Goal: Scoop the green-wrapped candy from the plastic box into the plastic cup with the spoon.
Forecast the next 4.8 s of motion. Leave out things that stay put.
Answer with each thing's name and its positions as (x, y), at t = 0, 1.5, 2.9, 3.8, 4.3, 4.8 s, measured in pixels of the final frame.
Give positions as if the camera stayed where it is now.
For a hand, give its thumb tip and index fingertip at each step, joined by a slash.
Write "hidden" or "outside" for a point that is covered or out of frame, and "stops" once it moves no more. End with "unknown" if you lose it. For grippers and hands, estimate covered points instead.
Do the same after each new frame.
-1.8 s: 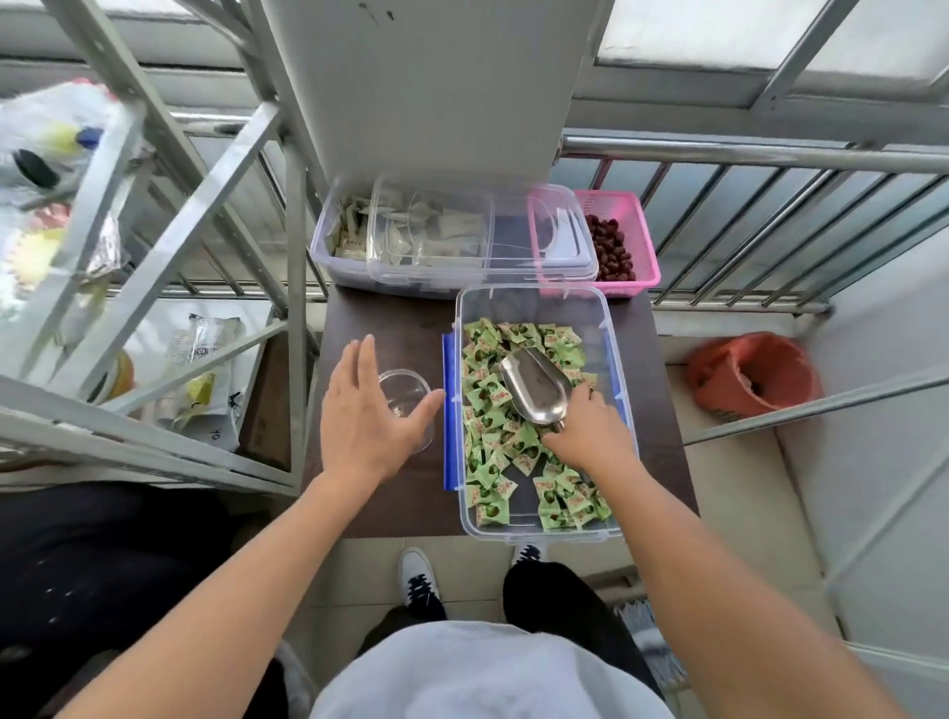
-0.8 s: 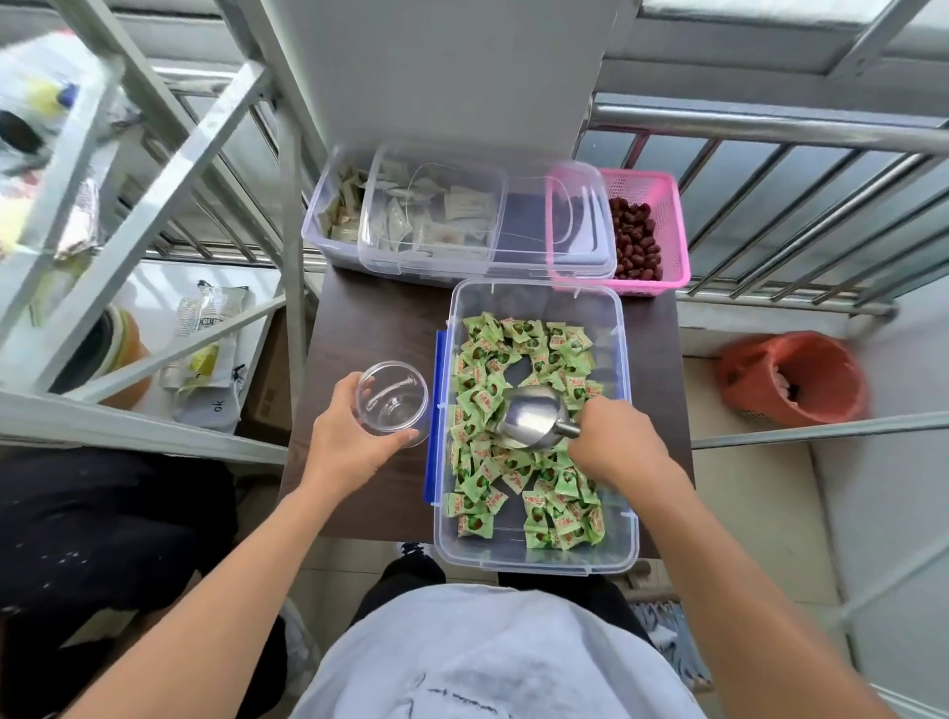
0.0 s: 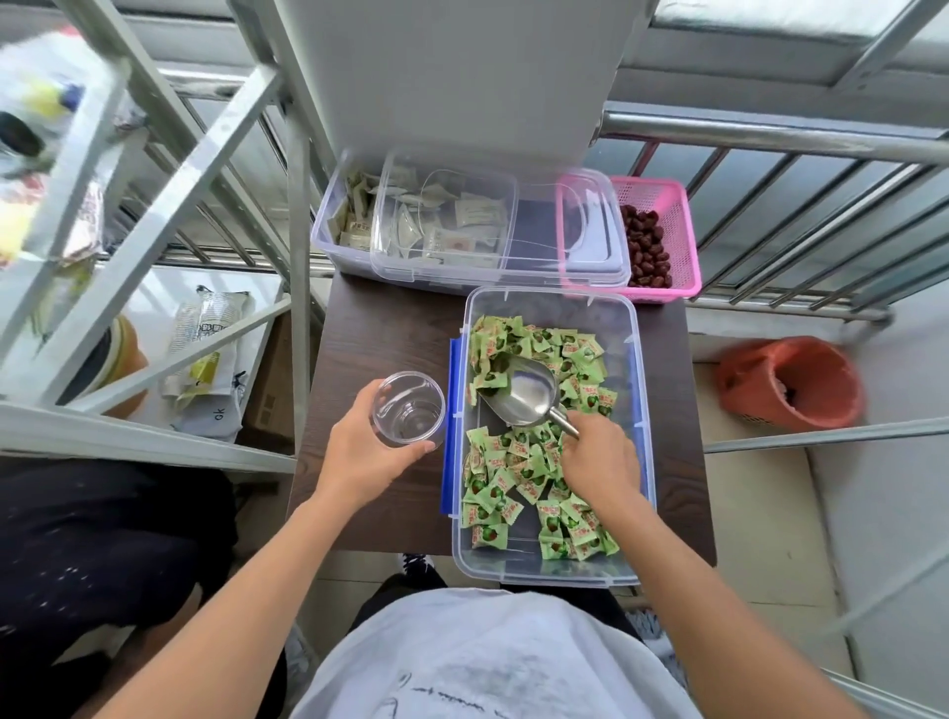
metal scoop spoon: (526, 394) (528, 397) (484, 403) (534, 432) (532, 414) (525, 392)
scoopful of green-wrapped candies: hidden (494, 380) (407, 425) (416, 430) (418, 425) (420, 420)
right hand: (582, 438)/(565, 425) (566, 445)/(551, 438) (547, 408)/(536, 407) (583, 448)/(572, 466) (566, 435)/(571, 460) (564, 424)/(560, 417)

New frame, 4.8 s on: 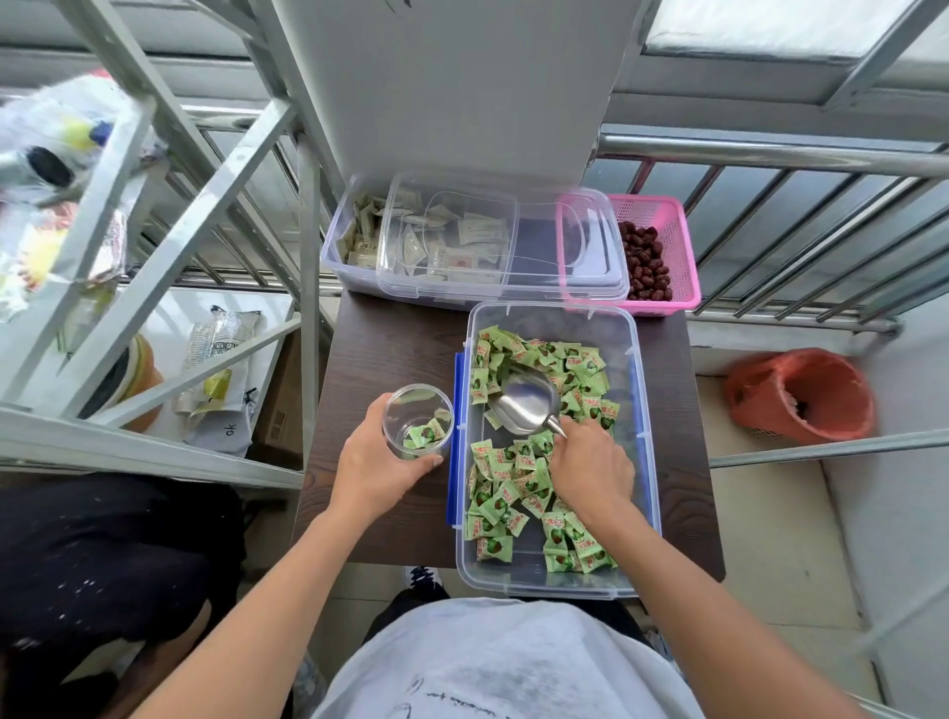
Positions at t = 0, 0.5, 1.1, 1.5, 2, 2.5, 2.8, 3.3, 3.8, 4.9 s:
transparent plastic cup: (418, 421) (418, 415) (416, 411) (416, 410) (416, 410) (415, 406) stops
metal scoop spoon: (526, 403) (531, 400) (525, 389) (530, 390) (526, 385) (531, 388) (541, 374) (492, 392) (478, 395) (517, 409)
scoopful of green-wrapped candies: (424, 431) (425, 428) (427, 421) (427, 421) (427, 421) (426, 415) (426, 409) hidden hidden hidden
scoopful of green-wrapped candies: hidden hidden hidden hidden hidden (494, 364) (500, 353) (449, 391) (421, 408) (422, 407)
left hand: (442, 459)/(407, 397) (443, 455)/(405, 391) (440, 448)/(401, 384) (440, 447)/(399, 382) (440, 447)/(402, 383) (438, 443)/(400, 381) (442, 436)/(405, 372) (444, 441)/(408, 376) (443, 444)/(412, 385) (450, 435)/(403, 382)
right hand: (566, 435)/(562, 428) (581, 435)/(564, 437) (560, 427)/(550, 422) (569, 432)/(556, 430) (565, 421)/(557, 422) (566, 427)/(553, 428) (583, 415)/(567, 409) (553, 409)/(551, 428) (528, 392)/(548, 423) (548, 438)/(549, 462)

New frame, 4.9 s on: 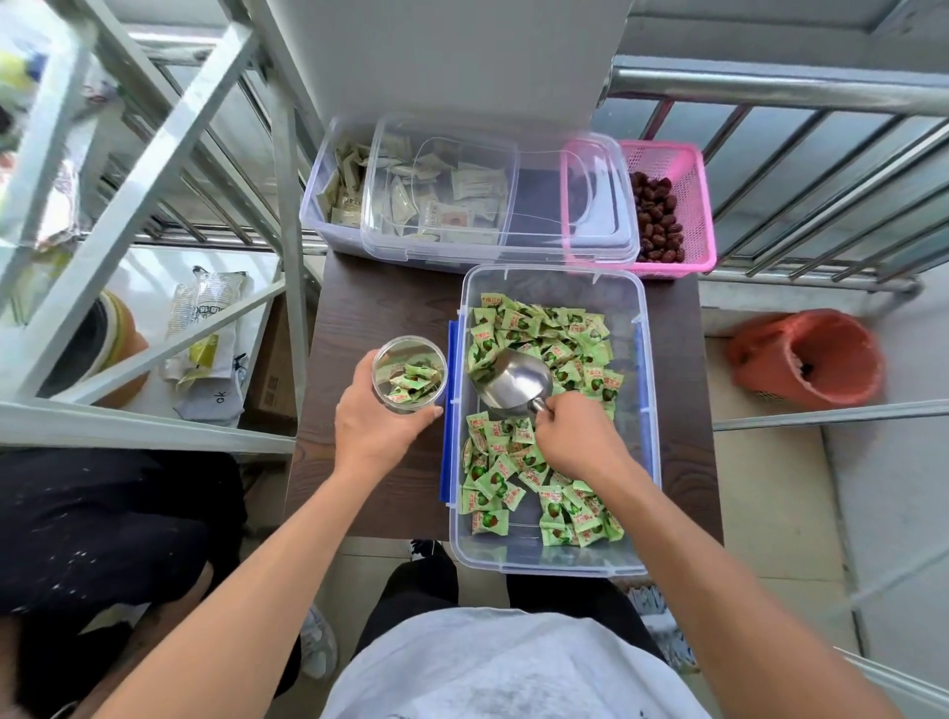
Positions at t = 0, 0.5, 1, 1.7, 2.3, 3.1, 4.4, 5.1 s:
transparent plastic cup: (409, 375) (407, 374) (407, 374) (406, 379) (410, 387) (412, 398) (407, 384) (406, 380)
metal scoop spoon: (515, 383) (513, 355) (519, 351) (525, 355) (538, 368) (477, 418) (527, 367) (525, 347)
scoopful of green-wrapped candies: hidden hidden (495, 315) (503, 332) (497, 348) (409, 399) (406, 393) (407, 391)
left hand: (443, 411)/(392, 354) (441, 410)/(390, 353) (441, 410)/(393, 354) (439, 416)/(392, 358) (437, 426)/(392, 362) (444, 432)/(414, 382) (440, 421)/(395, 365) (440, 417)/(391, 361)
right hand: (547, 413)/(547, 439) (542, 392)/(542, 392) (553, 392)/(542, 395) (549, 402)/(538, 408) (586, 412)/(569, 413) (541, 412)/(578, 434) (552, 405)/(552, 426) (543, 380)/(545, 394)

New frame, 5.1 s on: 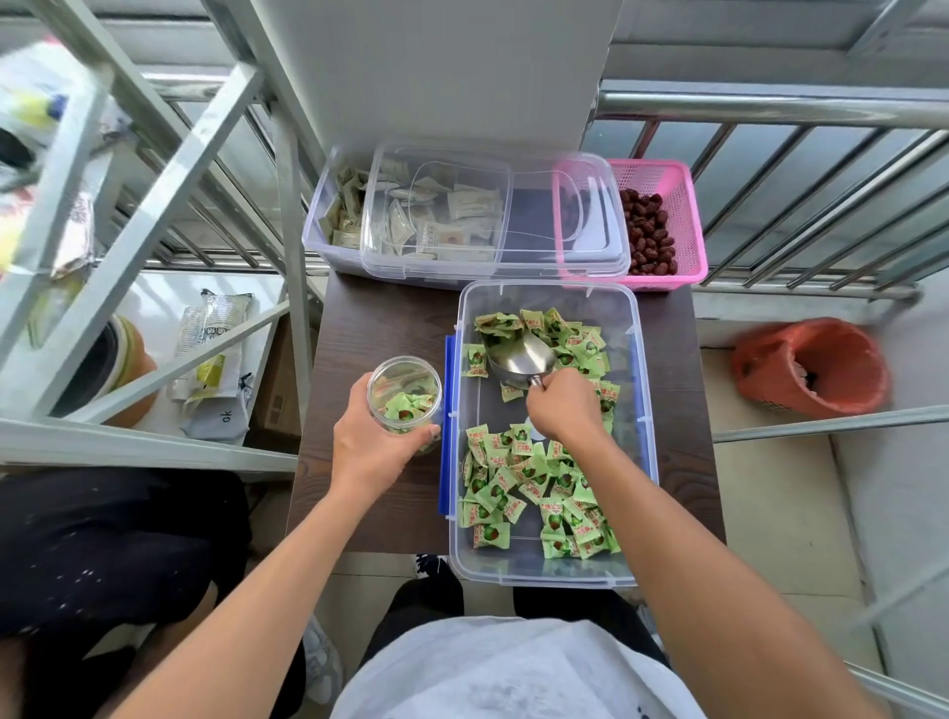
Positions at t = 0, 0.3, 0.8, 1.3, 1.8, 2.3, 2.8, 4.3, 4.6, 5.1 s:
metal scoop spoon: (522, 360) (519, 362) (533, 371) (543, 379) (486, 390) (463, 393) (575, 385) (516, 369) (513, 368) (525, 374)
scoopful of green-wrapped candies: hidden (494, 332) (505, 342) (506, 349) (442, 380) (404, 403) (406, 399) hidden hidden hidden
right hand: (540, 392)/(542, 406) (548, 394)/(541, 395) (563, 406)/(551, 408) (583, 415)/(567, 413) (543, 402)/(548, 429) (537, 386)/(523, 379) (622, 392)/(637, 390) (540, 412)/(537, 423) (533, 405)/(539, 394) (549, 412)/(547, 397)

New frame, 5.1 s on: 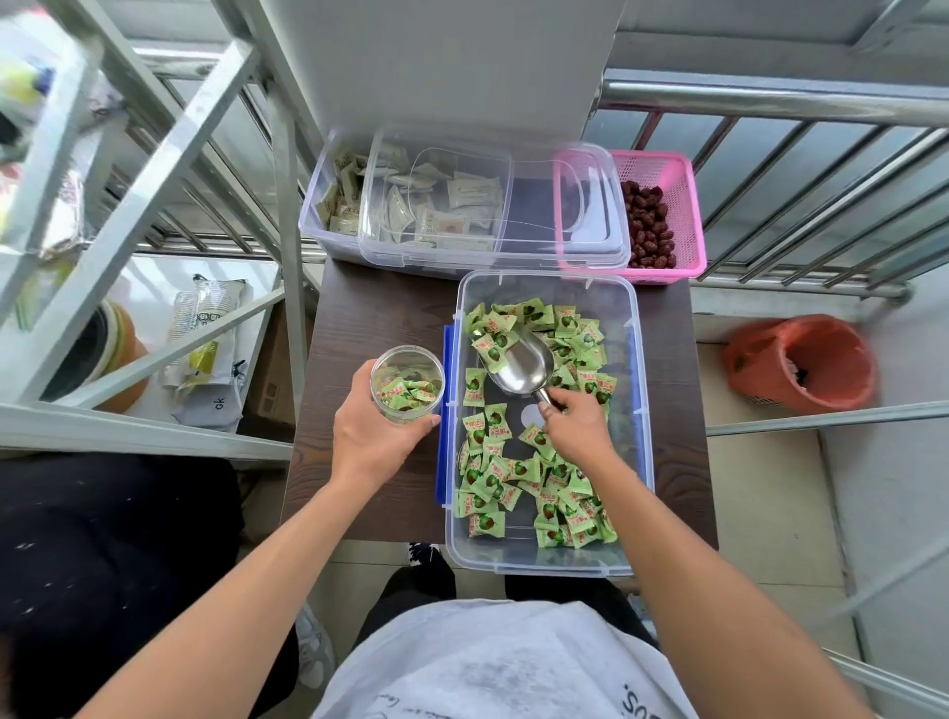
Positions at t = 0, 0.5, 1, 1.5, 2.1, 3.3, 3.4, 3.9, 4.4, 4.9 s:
metal scoop spoon: (522, 365) (539, 368) (536, 371) (487, 395) (465, 403) (534, 421) (530, 409) (513, 372) (520, 385) (522, 382)
scoopful of green-wrapped candies: (494, 336) (515, 339) (513, 353) (458, 392) (405, 399) hidden hidden hidden hidden hidden
right hand: (546, 404)/(544, 388) (566, 409)/(558, 395) (571, 413)/(558, 401) (543, 406)/(541, 425) (510, 393)/(522, 406) (569, 445)/(570, 461) (562, 437)/(562, 455) (541, 411)/(541, 412) (551, 424)/(540, 420) (556, 426)/(553, 430)

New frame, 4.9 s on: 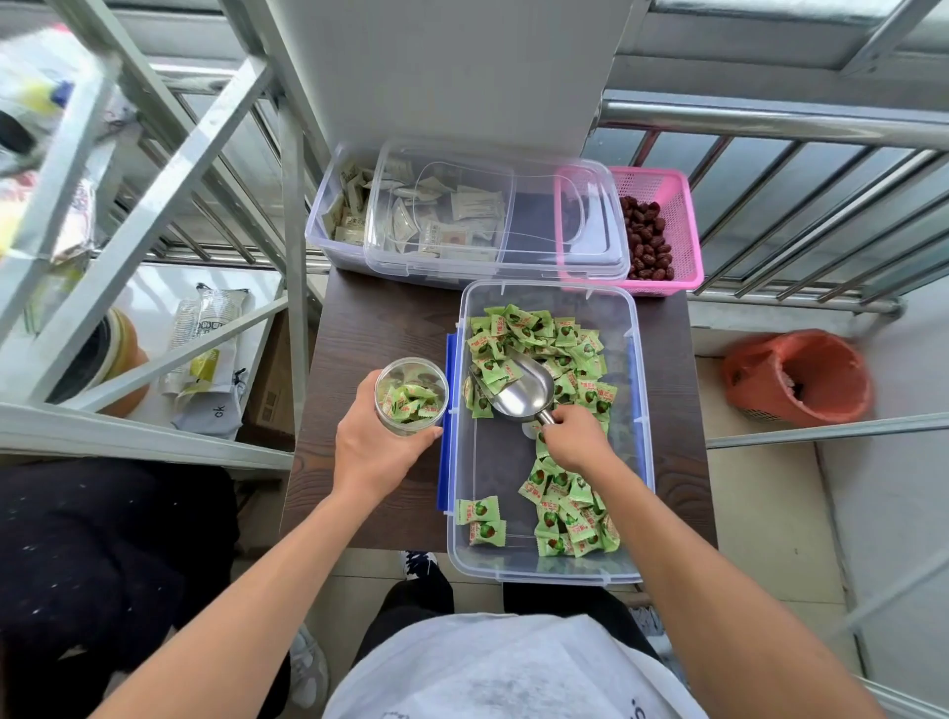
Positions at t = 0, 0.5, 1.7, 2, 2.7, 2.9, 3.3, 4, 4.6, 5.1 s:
transparent plastic cup: (411, 396) (412, 396) (412, 397) (411, 399) (410, 402) (410, 403) (385, 392) (407, 391) stops
metal scoop spoon: (523, 390) (522, 385) (533, 373) (498, 393) (470, 390) (471, 392) (550, 374) (510, 398) (511, 366) (517, 372)
scoopful of green-wrapped candies: (494, 366) (493, 361) (489, 351) (455, 393) (421, 395) (405, 406) hidden hidden hidden hidden
left hand: (442, 433)/(398, 375) (441, 434)/(398, 376) (441, 434)/(399, 374) (442, 435)/(407, 376) (441, 437)/(410, 380) (441, 437)/(407, 379) (422, 414)/(364, 374) (444, 423)/(395, 376) stops
right hand: (557, 434)/(554, 437) (551, 429)/(547, 438) (579, 414)/(571, 427) (567, 408)/(570, 430) (533, 394)/(537, 405) (543, 395)/(547, 411) (601, 384)/(599, 399) (546, 444)/(541, 455) (536, 414)/(533, 415) (543, 412)/(536, 404)

